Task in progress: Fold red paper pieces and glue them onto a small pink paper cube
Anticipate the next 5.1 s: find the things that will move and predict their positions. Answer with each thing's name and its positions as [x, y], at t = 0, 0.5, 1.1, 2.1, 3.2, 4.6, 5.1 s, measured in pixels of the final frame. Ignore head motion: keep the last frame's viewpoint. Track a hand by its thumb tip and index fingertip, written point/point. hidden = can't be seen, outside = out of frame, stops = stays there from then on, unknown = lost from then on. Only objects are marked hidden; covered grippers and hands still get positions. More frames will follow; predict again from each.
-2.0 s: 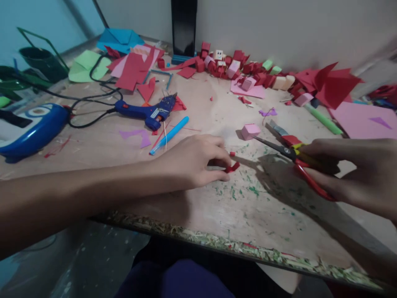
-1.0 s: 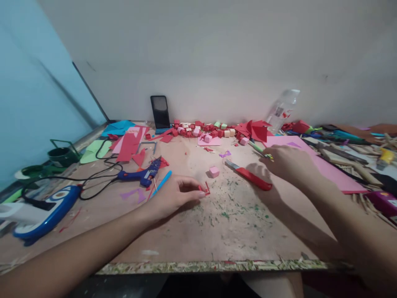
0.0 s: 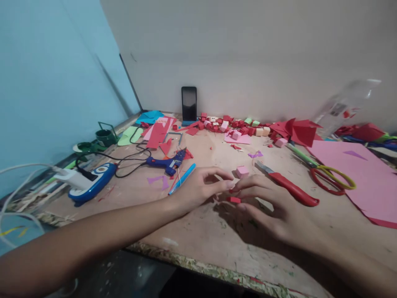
small red paper strip: [234, 199] [233, 197] [234, 197] [230, 191] [240, 180] [239, 187] [240, 186]
left hand: [236, 186]/[235, 185] [237, 204]/[235, 201] [235, 207]/[238, 199] [234, 200]/[236, 197] [240, 196]/[238, 194] [239, 208]/[245, 203] [241, 196]/[240, 198]
right hand: [240, 203]/[236, 206] [234, 198]/[231, 204] [234, 198]/[230, 202] [233, 199]/[235, 206] [240, 186]/[239, 194] [239, 192]/[239, 196] [240, 192]/[238, 198]

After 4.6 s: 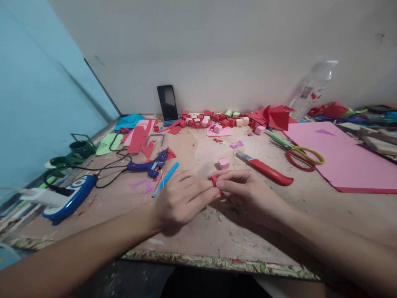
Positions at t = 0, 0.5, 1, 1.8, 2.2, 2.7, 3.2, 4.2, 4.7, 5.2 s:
left hand: [215, 200]/[220, 194] [217, 188]/[216, 190] [216, 184]/[213, 189] [216, 184]/[216, 186] [214, 182]/[216, 186] [218, 186]/[217, 189] [216, 187]/[211, 192] [215, 185]/[213, 183] [216, 186]/[216, 186] [215, 187]/[218, 188]
right hand: [214, 185]/[215, 188] [215, 185]/[213, 190] [216, 187]/[214, 199] [213, 184]/[215, 195] [214, 185]/[213, 192] [218, 185]/[219, 194] [221, 180]/[220, 181] [217, 186]/[214, 186] [218, 184]/[219, 189] [216, 187]/[221, 187]

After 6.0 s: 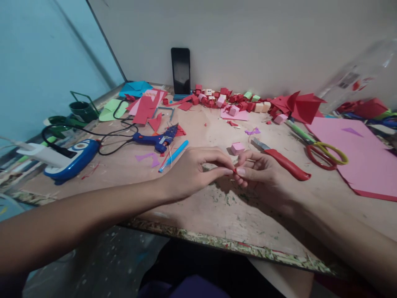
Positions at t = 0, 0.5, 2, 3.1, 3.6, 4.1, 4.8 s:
small red paper strip: [235, 171] [233, 163] [229, 167] [231, 161] [229, 164] [232, 160] [222, 172]
blue hot glue gun: [159, 140] [159, 140] [159, 140] [159, 140] [158, 131] [147, 125] [164, 144]
left hand: [232, 171]/[236, 175] [231, 168]/[230, 166] [227, 172]/[232, 170] [151, 132]/[163, 126] [153, 142]/[159, 135] [164, 139]/[172, 146] unknown
right hand: [233, 170]/[239, 167] [237, 162]/[234, 155] [232, 173]/[228, 170] [227, 166]/[225, 171] [227, 171]/[222, 173] [227, 166]/[225, 169] [219, 180]/[215, 180]

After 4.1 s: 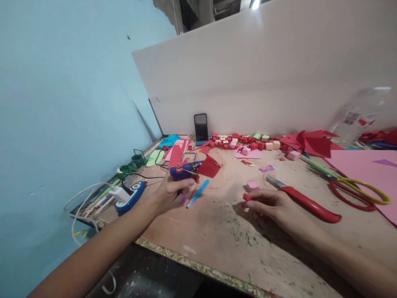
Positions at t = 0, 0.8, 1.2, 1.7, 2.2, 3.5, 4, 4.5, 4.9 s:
small red paper strip: [247, 197] [238, 208] [239, 208] [239, 207] [241, 208] [261, 175] [268, 171] [262, 179] [255, 188]
small pink paper cube: [252, 186] [252, 186] [252, 186] [252, 186] [252, 186] [252, 186] [252, 186] [241, 185] [242, 187]
blue hot glue gun: [182, 172] [194, 185] [201, 194] [199, 194] [198, 193] [172, 179] [175, 183] stops
right hand: [243, 203]/[243, 206] [237, 215]/[233, 215] [238, 214]/[236, 215] [239, 214]/[236, 215] [240, 213]/[237, 215] [261, 179]/[255, 181] [268, 173]/[263, 175] [265, 180]/[258, 180] [258, 191]/[254, 195]

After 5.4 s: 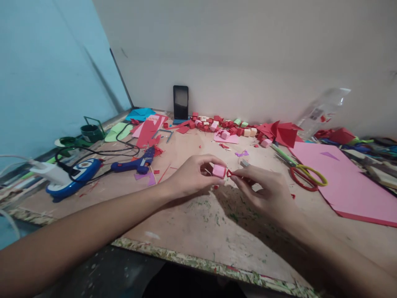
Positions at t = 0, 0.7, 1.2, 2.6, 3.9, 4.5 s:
left hand: [225, 184]/[227, 172] [224, 187]/[228, 176] [226, 189]/[230, 175] [230, 187]/[231, 169] [228, 185]/[233, 176] [223, 176]/[226, 164]
right hand: [235, 178]/[231, 181] [231, 182]/[227, 184] [229, 184]/[228, 192] [232, 179]/[227, 184] [230, 181]/[230, 185] [224, 181]/[220, 171]

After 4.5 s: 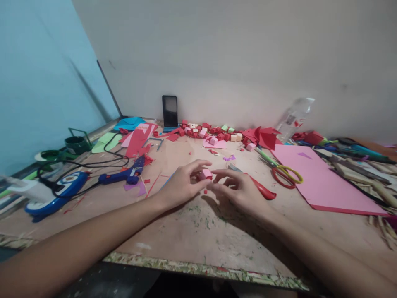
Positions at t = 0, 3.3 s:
right hand: [213, 186]/[209, 177] [214, 177]/[213, 179]

